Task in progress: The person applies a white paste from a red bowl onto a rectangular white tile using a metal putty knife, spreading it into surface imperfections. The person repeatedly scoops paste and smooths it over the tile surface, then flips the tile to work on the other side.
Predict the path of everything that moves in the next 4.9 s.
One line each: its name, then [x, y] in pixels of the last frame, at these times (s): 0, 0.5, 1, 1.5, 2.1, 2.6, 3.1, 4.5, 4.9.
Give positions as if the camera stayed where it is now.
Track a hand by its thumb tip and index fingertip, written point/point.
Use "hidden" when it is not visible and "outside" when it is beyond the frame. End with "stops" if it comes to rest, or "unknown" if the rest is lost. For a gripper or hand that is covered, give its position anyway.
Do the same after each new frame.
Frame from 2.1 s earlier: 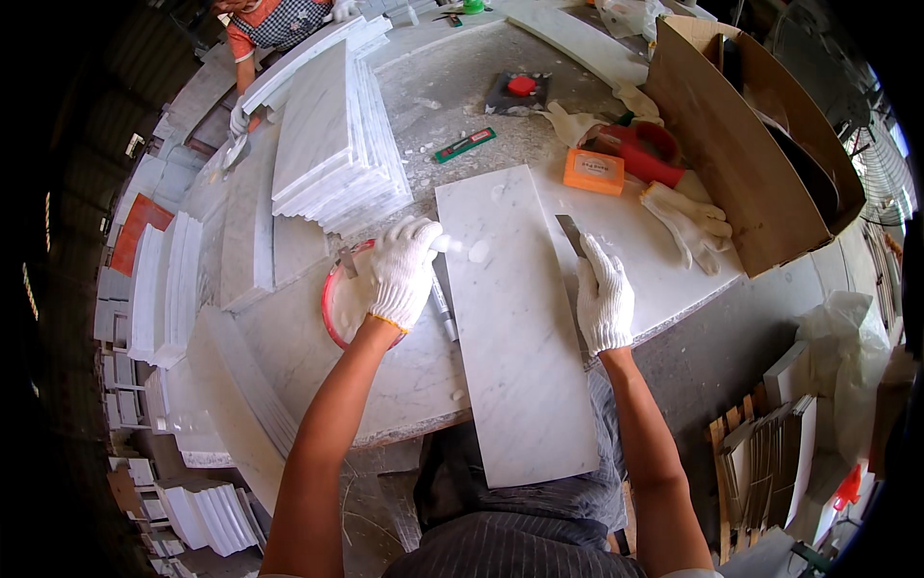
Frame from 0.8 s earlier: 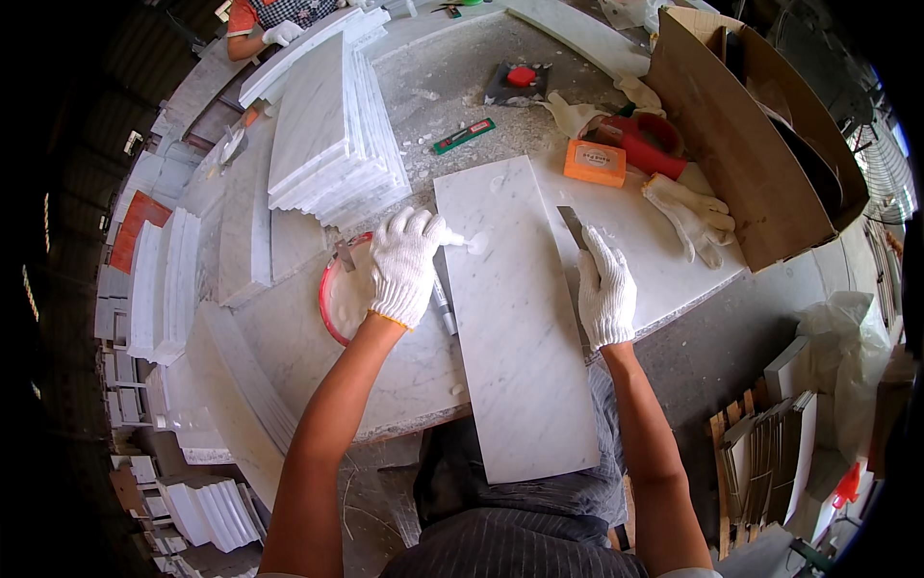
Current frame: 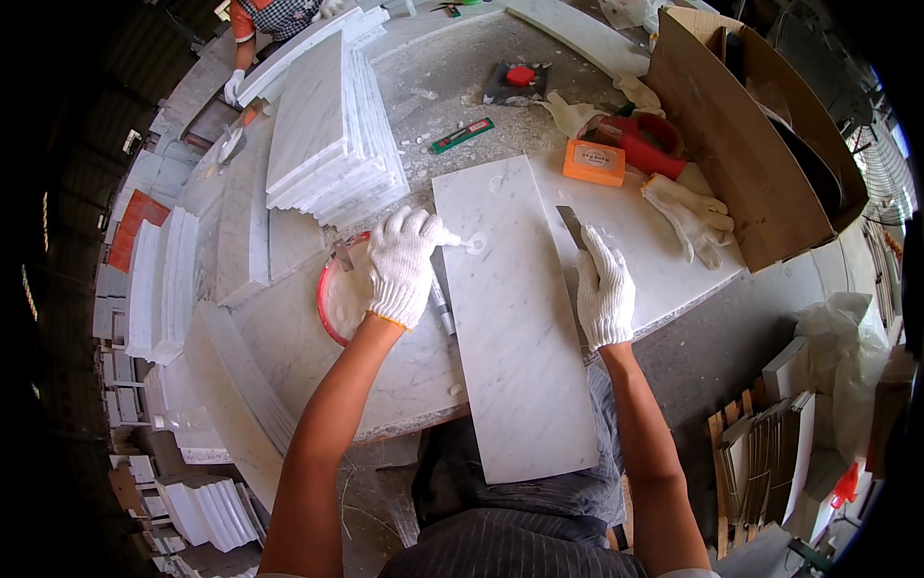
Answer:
rectangular white marble tile: [514, 315] [514, 315] [514, 315] [514, 315] [516, 318] [508, 292] [495, 266] [503, 270] [503, 270]
small white squeeze bottle: [443, 236] [427, 231] [366, 272] [377, 353] [461, 387] [466, 351] [455, 364] [406, 382] [437, 383]
thin metal putty blade: [572, 227] [578, 224] [627, 242] [658, 350] [622, 403] [619, 367] [629, 312] [415, 324] [590, 337]
left hand: [431, 239]/[434, 220] [425, 239]/[425, 219] [379, 285]/[361, 268] [391, 361]/[369, 339] [471, 392]/[464, 380] [476, 358]/[463, 340] [462, 368]/[454, 352] [418, 388]/[400, 374] [447, 390]/[436, 378]
right hand: [587, 257]/[589, 230] [591, 256]/[597, 229] [616, 262]/[637, 231] [653, 374]/[647, 370] [611, 417]/[605, 404] [607, 384]/[601, 380] [613, 342]/[614, 328] [445, 332]/[443, 317] [609, 358]/[610, 342]

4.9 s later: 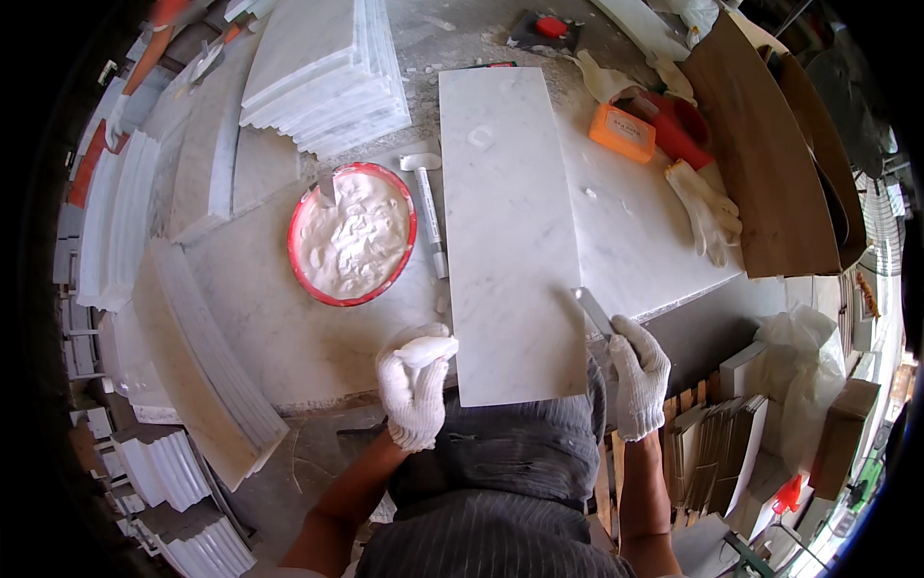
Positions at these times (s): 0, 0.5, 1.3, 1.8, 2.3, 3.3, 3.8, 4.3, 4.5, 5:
small white squeeze bottle: [427, 350] [465, 355] [469, 355] [484, 316] [518, 259] [532, 258] stops
thin metal putty blade: [595, 314] [595, 292] [584, 266] [576, 260] [612, 240] [621, 240] stops
left hand: [438, 359]/[427, 344] [473, 358]/[471, 340] [480, 360]/[479, 340] [489, 327]/[479, 298] [503, 270]/[513, 239] [509, 267]/[529, 241] stops
right hand: [614, 339]/[613, 321] [617, 321]/[621, 303] [611, 290]/[612, 271] [606, 283]/[604, 264] [633, 269]/[631, 252] [642, 270]/[638, 253] stops

